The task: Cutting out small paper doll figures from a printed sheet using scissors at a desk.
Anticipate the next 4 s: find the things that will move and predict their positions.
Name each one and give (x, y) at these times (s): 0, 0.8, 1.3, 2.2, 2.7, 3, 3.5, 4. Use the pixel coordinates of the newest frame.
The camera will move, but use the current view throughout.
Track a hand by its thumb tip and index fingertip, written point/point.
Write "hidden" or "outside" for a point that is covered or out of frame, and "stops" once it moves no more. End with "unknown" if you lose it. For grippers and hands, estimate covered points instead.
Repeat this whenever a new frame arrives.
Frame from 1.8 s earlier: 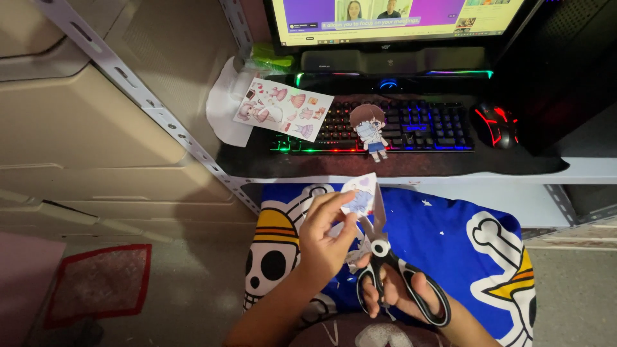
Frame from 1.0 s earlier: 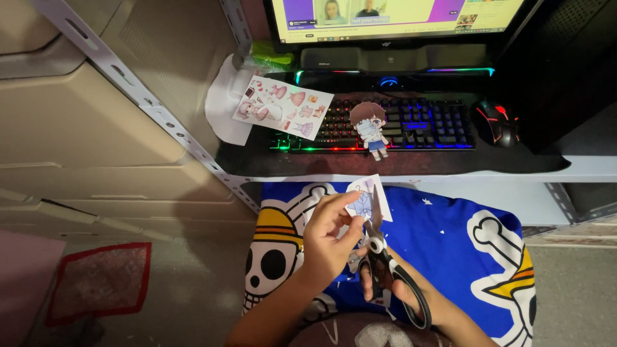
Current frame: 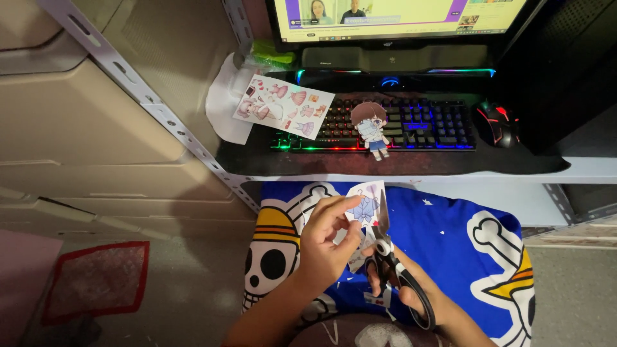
black and white scissors: (385, 250) (384, 255) (384, 257) (379, 264) (409, 253) (424, 247) (445, 239) (383, 239)
small paper piece with blue dress print: (365, 204) (376, 213) (382, 217) (361, 205) (389, 197) (407, 192) (443, 182) (369, 181)
left hand: (356, 222)/(360, 200) (364, 230)/(364, 208) (364, 231)/(361, 212) (345, 223)/(338, 208) (435, 233)/(477, 234) unknown
right hand: (406, 290)/(362, 252) (404, 296)/(363, 259) (404, 296)/(365, 266) (402, 307)/(359, 267) unknown

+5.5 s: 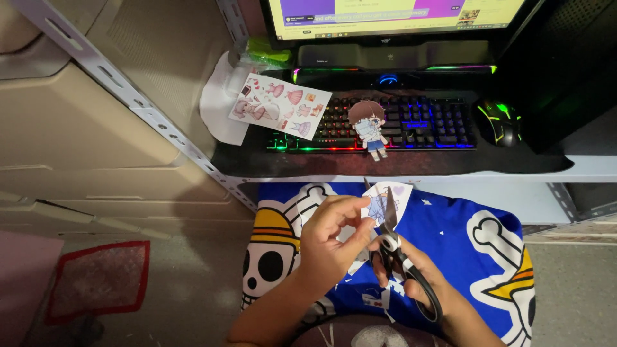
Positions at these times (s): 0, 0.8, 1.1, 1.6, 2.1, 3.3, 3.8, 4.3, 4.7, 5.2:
small paper piece with blue dress print: (385, 204) (382, 204) (384, 206) (380, 207) (372, 209) (375, 214) stops
left hand: (371, 221)/(368, 202) (369, 218)/(368, 199) (369, 213)/(369, 201) (368, 214)/(367, 201) (372, 227)/(371, 209) (375, 233)/(383, 226) stops
right hand: (412, 288)/(369, 249) (409, 285)/(370, 248) (408, 287)/(367, 248) (406, 285)/(365, 249) (414, 282)/(363, 244) (424, 278)/(365, 244) (414, 273)/(362, 235) (407, 271)/(360, 229) stops

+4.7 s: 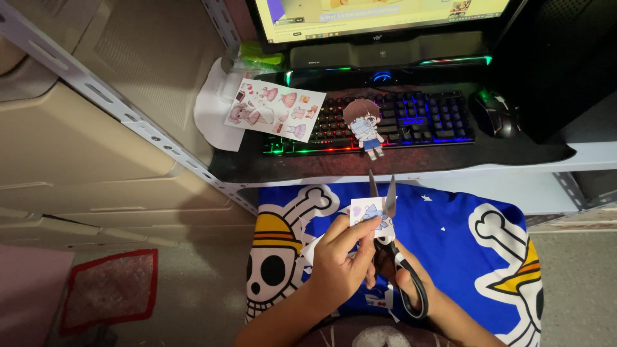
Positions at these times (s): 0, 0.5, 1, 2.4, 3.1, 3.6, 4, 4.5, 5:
left hand: (372, 237)/(383, 225) (373, 237)/(383, 224) (368, 227)/(369, 222) (364, 226)/(366, 212) (363, 226)/(367, 213) (363, 226)/(367, 212) (365, 227)/(368, 212) stops
right hand: (402, 273)/(361, 231) (403, 274)/(359, 232) (400, 280)/(361, 240) (402, 290)/(367, 255) stops

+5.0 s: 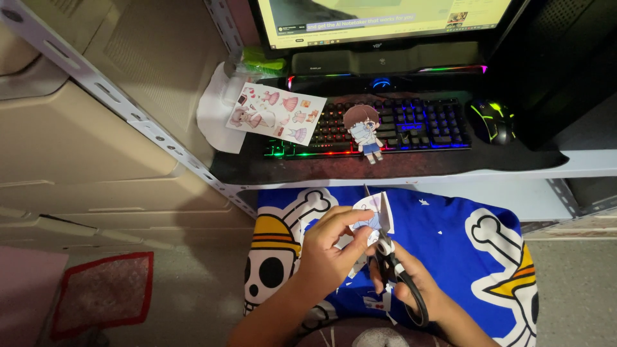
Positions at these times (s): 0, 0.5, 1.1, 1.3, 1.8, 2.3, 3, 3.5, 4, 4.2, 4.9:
small paper piece with blue dress print: (369, 217) (368, 217) (377, 228) (377, 228) (379, 229) (378, 230) (378, 230) (378, 230) (378, 228) (379, 226) (365, 228)
left hand: (367, 229)/(372, 215) (368, 229)/(370, 215) (369, 226)/(371, 218) (370, 228)/(371, 220) (372, 231)/(373, 223) (375, 235)/(378, 230) (372, 233)/(374, 220) (371, 232)/(374, 220) (374, 233)/(370, 212) (373, 235)/(358, 197) (360, 223)/(356, 209)
right hand: (401, 289)/(365, 254) (401, 288)/(364, 253) (415, 291)/(363, 255) (414, 288)/(361, 255) (411, 285)/(362, 246) (408, 286)/(365, 236) (406, 286)/(364, 245) (404, 287)/(365, 251) (401, 284)/(366, 248) (398, 283)/(368, 248) (401, 298)/(366, 263)

